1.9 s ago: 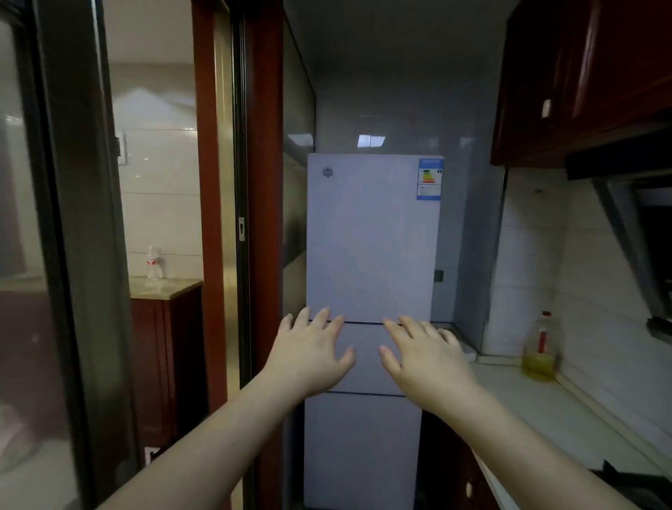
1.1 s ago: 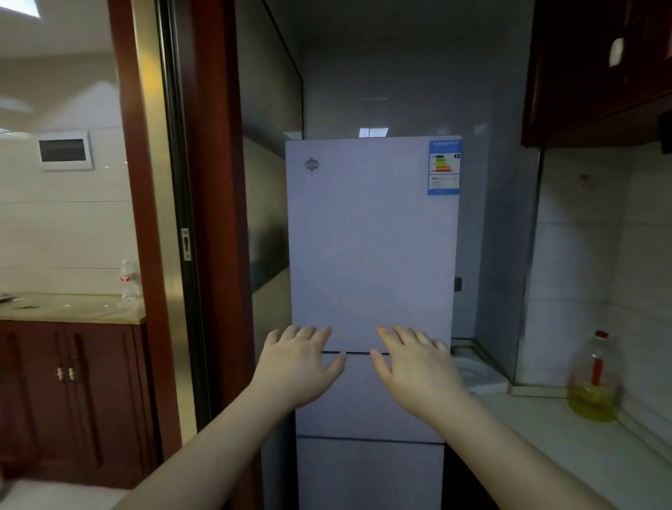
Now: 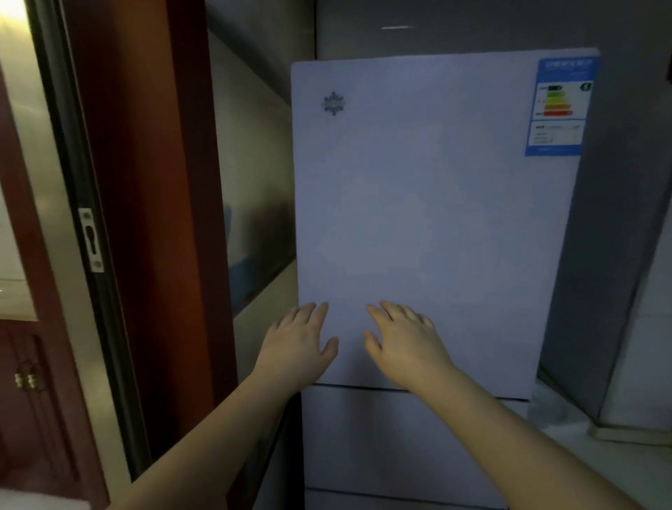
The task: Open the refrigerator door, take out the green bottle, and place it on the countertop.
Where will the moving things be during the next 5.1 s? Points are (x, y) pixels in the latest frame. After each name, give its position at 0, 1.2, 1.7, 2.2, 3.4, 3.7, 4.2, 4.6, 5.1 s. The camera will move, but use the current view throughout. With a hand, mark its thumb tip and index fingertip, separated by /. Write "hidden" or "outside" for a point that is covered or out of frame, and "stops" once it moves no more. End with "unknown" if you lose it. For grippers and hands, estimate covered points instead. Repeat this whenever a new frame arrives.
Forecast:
white upper refrigerator door: (433, 231) (427, 231) (433, 231) (436, 222) (522, 270) (589, 281) (618, 272) (644, 283) (644, 283)
left hand: (338, 330)/(325, 293) (322, 312)/(303, 314) (320, 317)/(303, 318) (325, 355)/(305, 350) outside outside outside outside (538, 491)/(505, 428)
right hand: (365, 328)/(368, 297) (350, 314)/(342, 289) (344, 324)/(338, 289) (325, 348)/(337, 305) outside outside outside outside (597, 465)/(578, 421)

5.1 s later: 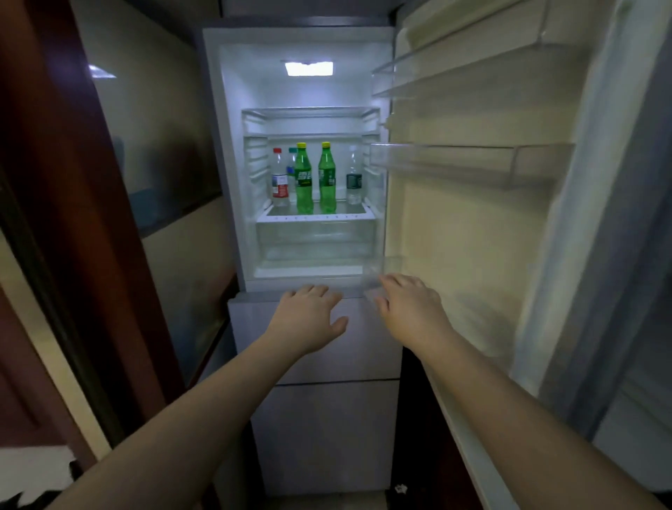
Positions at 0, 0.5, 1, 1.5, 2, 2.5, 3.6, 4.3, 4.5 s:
green soda bottle with yellow cap: (327, 179) (327, 179) (327, 179) (327, 179) (327, 179) (327, 178) (327, 180) (326, 191) (324, 197)
left hand: (348, 313)/(340, 285) (303, 255)/(298, 235) (305, 228)/(301, 211) (319, 204)/(314, 190) (324, 201)/(320, 186) (323, 203)/(321, 188) (316, 198)/(322, 203) (314, 216)/(319, 217) (313, 224)/(318, 226)
right hand: (379, 291)/(380, 272) (327, 241)/(331, 227) (328, 214)/(329, 201) (331, 194)/(333, 182) (321, 177)/(328, 167) (321, 163)/(338, 153) (314, 161)/(333, 159) (310, 168)/(329, 166) (308, 175)/(324, 173)

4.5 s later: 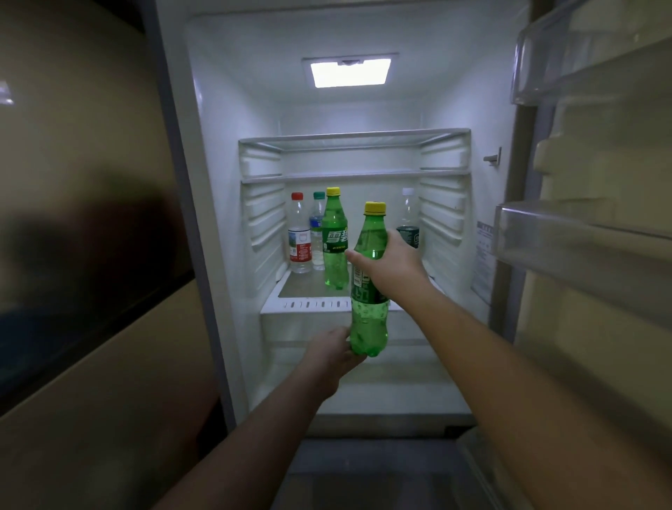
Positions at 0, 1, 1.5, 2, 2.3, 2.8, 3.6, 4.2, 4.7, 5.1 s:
green soda bottle with yellow cap: (371, 281) (362, 424) outside hidden hidden hidden hidden hidden hidden hidden
left hand: (354, 335)/(363, 336) (333, 489)/(359, 503) outside unknown
right hand: (347, 251)/(373, 242) (269, 391)/(353, 328) unknown

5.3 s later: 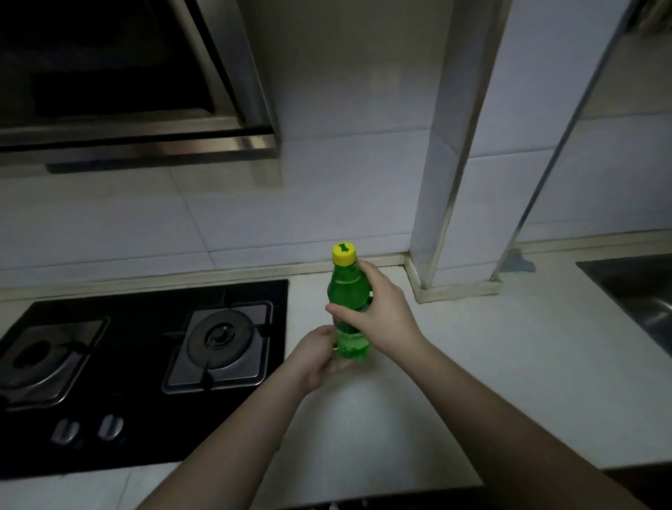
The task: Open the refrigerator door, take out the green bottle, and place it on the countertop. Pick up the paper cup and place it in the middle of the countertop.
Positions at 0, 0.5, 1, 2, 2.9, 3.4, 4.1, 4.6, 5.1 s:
green soda bottle with yellow cap: (350, 304) (345, 325) (345, 338) (348, 348) (347, 350) (347, 350) (347, 350) hidden hidden
left hand: (347, 335)/(355, 333) (334, 350)/(344, 342) (334, 361)/(345, 353) (334, 367)/(341, 359) (328, 369)/(325, 358) (301, 412)/(288, 396) outside outside unknown
right hand: (327, 306)/(345, 263) (324, 328)/(342, 299) (324, 339)/(343, 310) (329, 356)/(348, 326) (344, 387)/(360, 366) (339, 438)/(336, 412) outside outside unknown

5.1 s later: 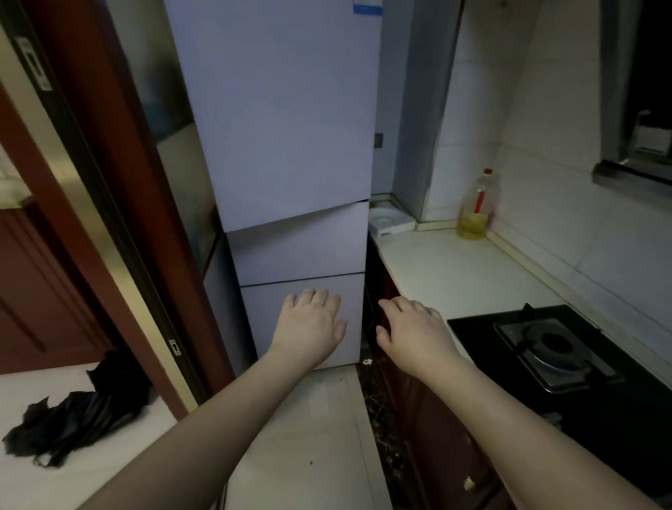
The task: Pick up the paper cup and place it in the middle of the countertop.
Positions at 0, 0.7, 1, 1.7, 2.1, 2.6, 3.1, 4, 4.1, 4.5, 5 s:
white upper refrigerator door: (284, 100) (284, 100) (284, 100) (274, 73) (278, 84) (276, 88) (282, 90) (288, 82) stops
left hand: (345, 317)/(335, 291) (305, 221)/(291, 201) (286, 203)/(274, 185) (253, 186)/(249, 167) (241, 195)/(239, 168) (243, 179)/(233, 157) (259, 179)/(250, 164) (249, 177)/(242, 161) (248, 176)/(241, 164) (258, 185)/(249, 184) (311, 193)/(304, 186)
right hand: (378, 324)/(381, 301) (324, 216)/(325, 197) (298, 190)/(298, 174) (261, 167)/(264, 150) (264, 168)/(266, 146) (261, 165)/(261, 144) (261, 161)/(262, 143) (257, 163)/(260, 156) (258, 166)/(259, 159) (274, 187)/(274, 177) (327, 194)/(330, 184)

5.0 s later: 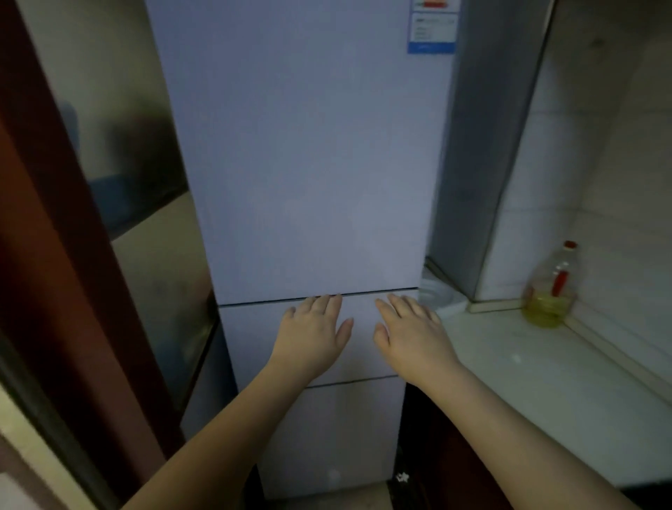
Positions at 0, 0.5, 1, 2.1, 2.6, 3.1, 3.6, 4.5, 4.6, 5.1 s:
left hand: (350, 316)/(336, 295) (556, 379)/(519, 343) outside unknown
right hand: (378, 321)/(378, 295) (574, 399)/(564, 358) outside unknown

